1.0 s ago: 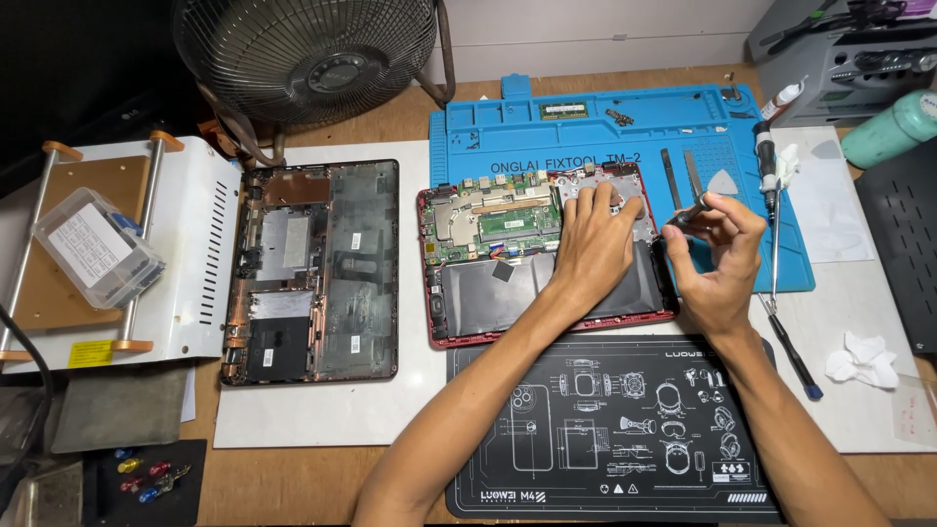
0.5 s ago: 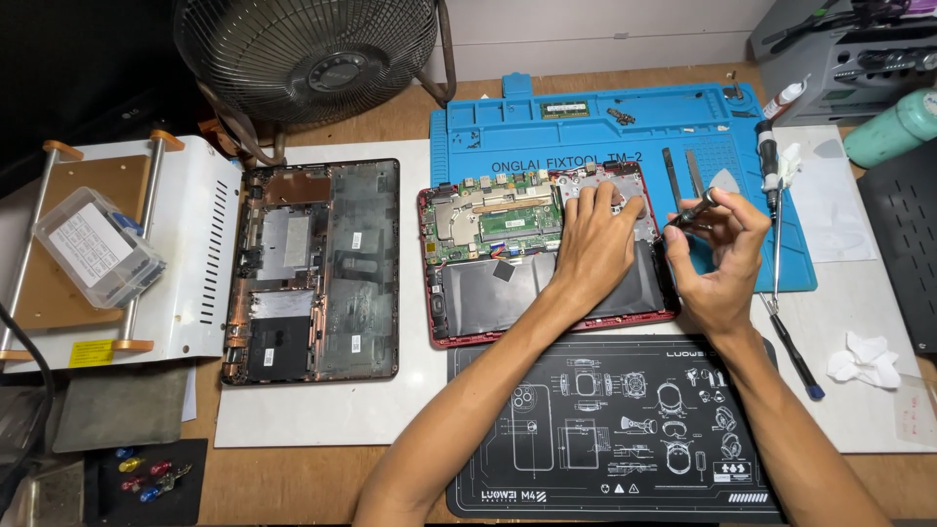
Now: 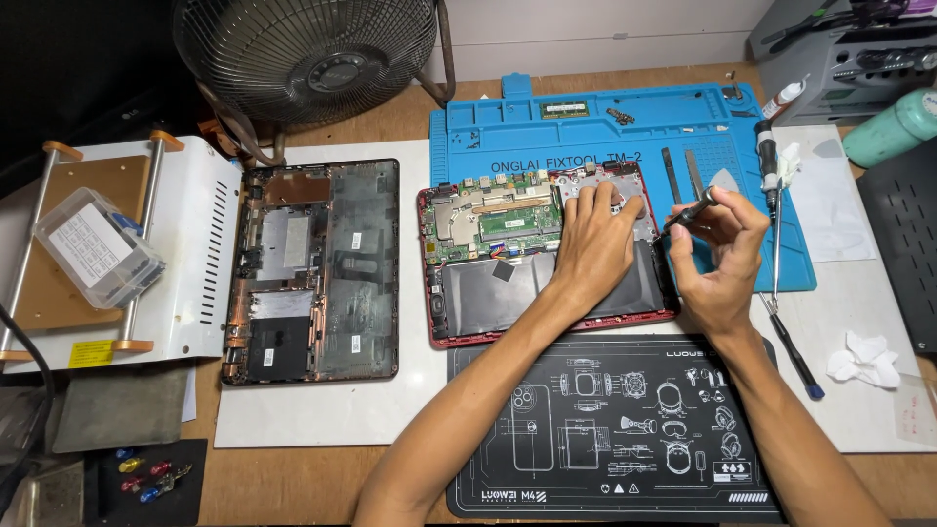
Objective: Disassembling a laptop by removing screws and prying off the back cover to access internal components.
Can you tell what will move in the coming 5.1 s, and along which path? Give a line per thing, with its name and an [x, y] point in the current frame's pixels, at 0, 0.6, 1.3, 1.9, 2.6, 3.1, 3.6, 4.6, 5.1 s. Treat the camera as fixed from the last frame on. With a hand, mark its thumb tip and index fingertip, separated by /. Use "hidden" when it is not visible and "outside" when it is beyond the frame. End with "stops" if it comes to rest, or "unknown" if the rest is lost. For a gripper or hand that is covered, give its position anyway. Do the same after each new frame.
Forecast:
black precision screwdriver with silver cap: [685, 215] [688, 214] [687, 215] [687, 215] [709, 209] [697, 215] [695, 214] [706, 215] [705, 217]
left hand: [623, 225]/[636, 208] [623, 225]/[635, 208] [624, 224]/[636, 207] [625, 224]/[635, 211] [628, 225]/[639, 210] [636, 225]/[643, 214] stops
right hand: [675, 231]/[714, 198] [675, 231]/[715, 197] [677, 231]/[716, 197] [674, 230]/[715, 197] [694, 220]/[717, 195] [681, 220]/[700, 206] [679, 220]/[696, 205] [684, 222]/[707, 208] [684, 223]/[706, 209]

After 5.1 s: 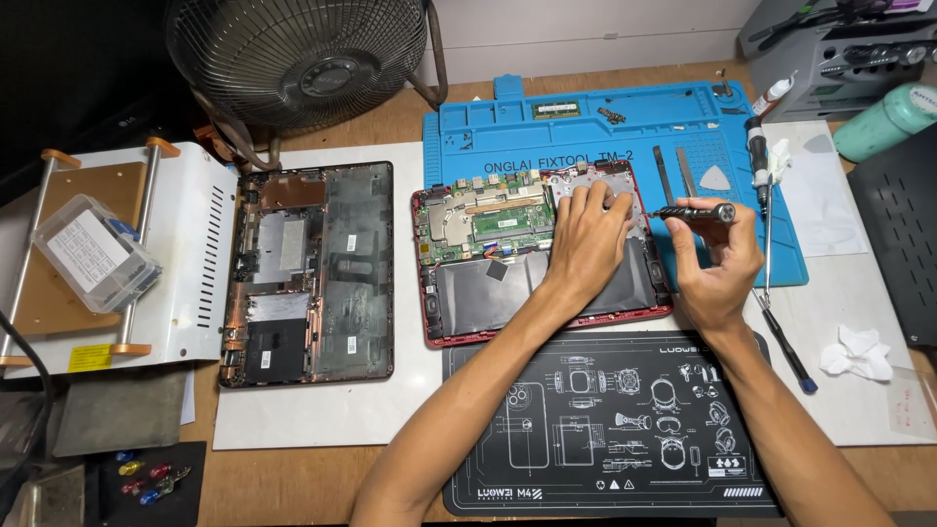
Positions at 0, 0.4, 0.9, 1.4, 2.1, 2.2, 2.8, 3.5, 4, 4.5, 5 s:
black precision screwdriver with silver cap: [694, 214] [695, 213] [696, 213] [696, 211] [688, 214] [687, 216] [682, 221] [673, 221] [663, 232] [609, 211] [452, 190]
left hand: [630, 223]/[627, 207] [632, 223]/[625, 207] [635, 222]/[627, 208] [638, 211]/[625, 210] [612, 202]/[606, 201] [585, 186]/[583, 189] [543, 138]/[536, 143] [474, 162]/[474, 168] [464, 152]/[469, 157] [434, 183]/[439, 184] [432, 188]/[437, 186]
right hand: [673, 219]/[695, 206] [674, 218]/[696, 205] [675, 217]/[698, 204] [677, 216]/[700, 204] [672, 215]/[692, 205] [668, 215]/[686, 208] [666, 219]/[681, 214] [653, 224]/[667, 215] [640, 230]/[651, 220] [592, 218]/[597, 203] [443, 214]/[459, 165]

